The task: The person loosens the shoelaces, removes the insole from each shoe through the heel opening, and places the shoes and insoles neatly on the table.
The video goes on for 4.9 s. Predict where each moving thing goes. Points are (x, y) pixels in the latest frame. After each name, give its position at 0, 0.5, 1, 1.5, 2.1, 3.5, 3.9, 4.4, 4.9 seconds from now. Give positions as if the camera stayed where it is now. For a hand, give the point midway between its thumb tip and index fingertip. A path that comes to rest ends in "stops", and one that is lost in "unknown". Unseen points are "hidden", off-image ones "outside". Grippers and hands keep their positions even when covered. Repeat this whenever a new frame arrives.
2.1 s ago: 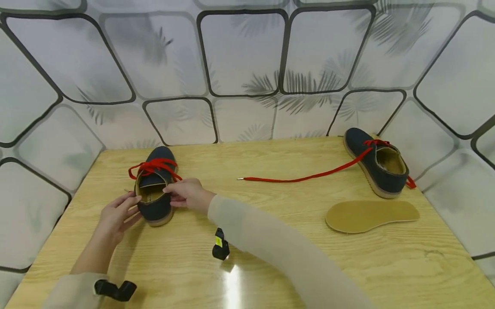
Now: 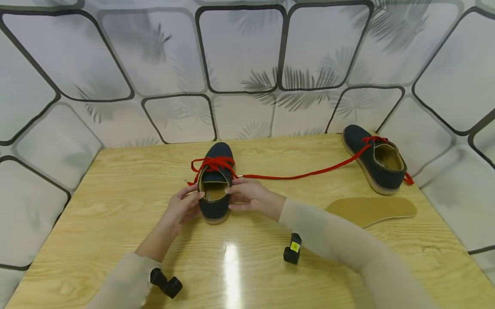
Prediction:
navy shoe with red laces: (217, 182) (229, 184) (242, 188) (254, 195) (262, 200) stops
red shoelace: (216, 163) (216, 163) (216, 163) (216, 163) (216, 163) (257, 179) stops
left hand: (201, 189) (215, 192) (230, 197) (242, 204) (250, 210) (235, 187) (226, 183) (222, 177) (219, 177)
right hand: (228, 186) (242, 189) (256, 193) (269, 200) (278, 207) (273, 174) (279, 167) (282, 158) (285, 155)

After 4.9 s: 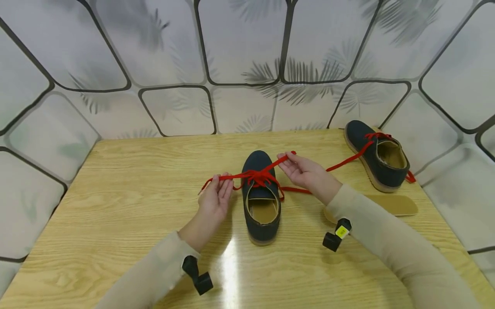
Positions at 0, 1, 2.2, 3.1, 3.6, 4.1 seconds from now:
left hand: (219, 173) (228, 166) (191, 171) (158, 169) (135, 173) (149, 185)
right hand: (286, 151) (281, 151) (320, 148) (342, 138) (364, 140) (353, 145)

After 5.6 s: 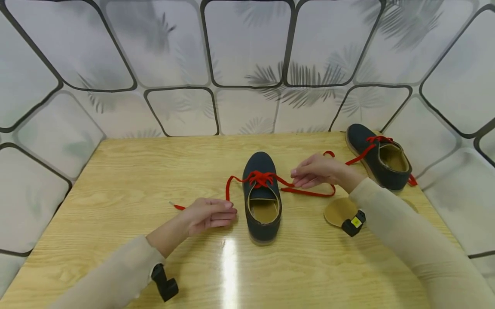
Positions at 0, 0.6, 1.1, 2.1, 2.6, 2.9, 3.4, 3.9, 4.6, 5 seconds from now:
red shoelace: (261, 179) (260, 178) (257, 179) (260, 181) (262, 177) (262, 177) (265, 174) (268, 176) (283, 170) (290, 178)
left hand: (232, 205) (244, 195) (249, 190) (247, 200) stops
right hand: (292, 176) (272, 180) (265, 181) (272, 180) (274, 170) (275, 163) (276, 152) (294, 132) (332, 114) (348, 120)

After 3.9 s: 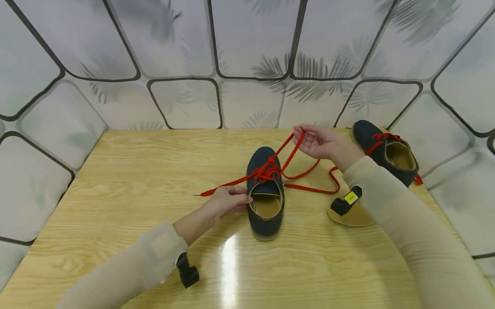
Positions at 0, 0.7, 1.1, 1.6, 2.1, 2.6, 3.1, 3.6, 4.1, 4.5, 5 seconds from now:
red shoelace: (274, 167) (290, 160) (296, 167) (274, 163) stops
left hand: (249, 196) (250, 196) (250, 195) (249, 195) (249, 194) (251, 194) (251, 194) (250, 194) (250, 189) (256, 183) (256, 181)
right hand: (300, 125) (339, 108) (355, 114) (324, 132) (295, 151) (269, 175) (264, 192) (269, 189) (270, 180) (271, 179) (271, 173)

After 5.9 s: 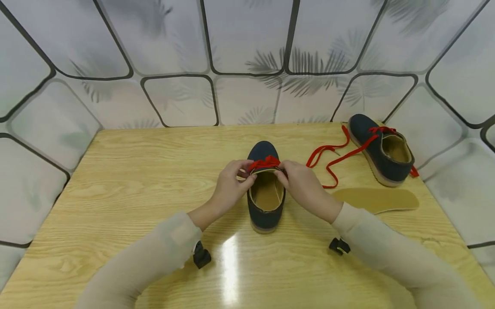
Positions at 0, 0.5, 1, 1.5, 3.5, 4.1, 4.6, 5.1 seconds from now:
tan insole: (267, 194) (267, 194) (267, 194) (267, 194) hidden (270, 183) stops
right hand: (276, 172) (276, 173) (274, 176) (270, 189) unknown

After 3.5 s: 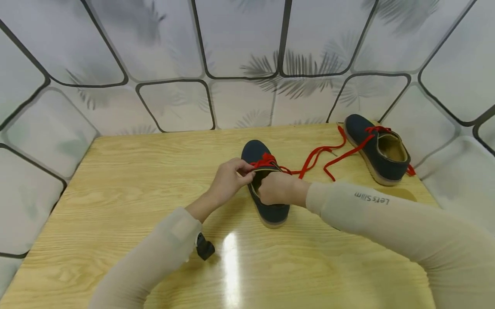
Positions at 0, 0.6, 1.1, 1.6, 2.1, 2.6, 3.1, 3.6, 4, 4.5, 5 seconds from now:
tan insole: hidden (263, 188) (264, 191) (265, 191) (266, 192) (266, 191) (265, 191) (264, 190) (267, 191) (265, 191) (273, 190)

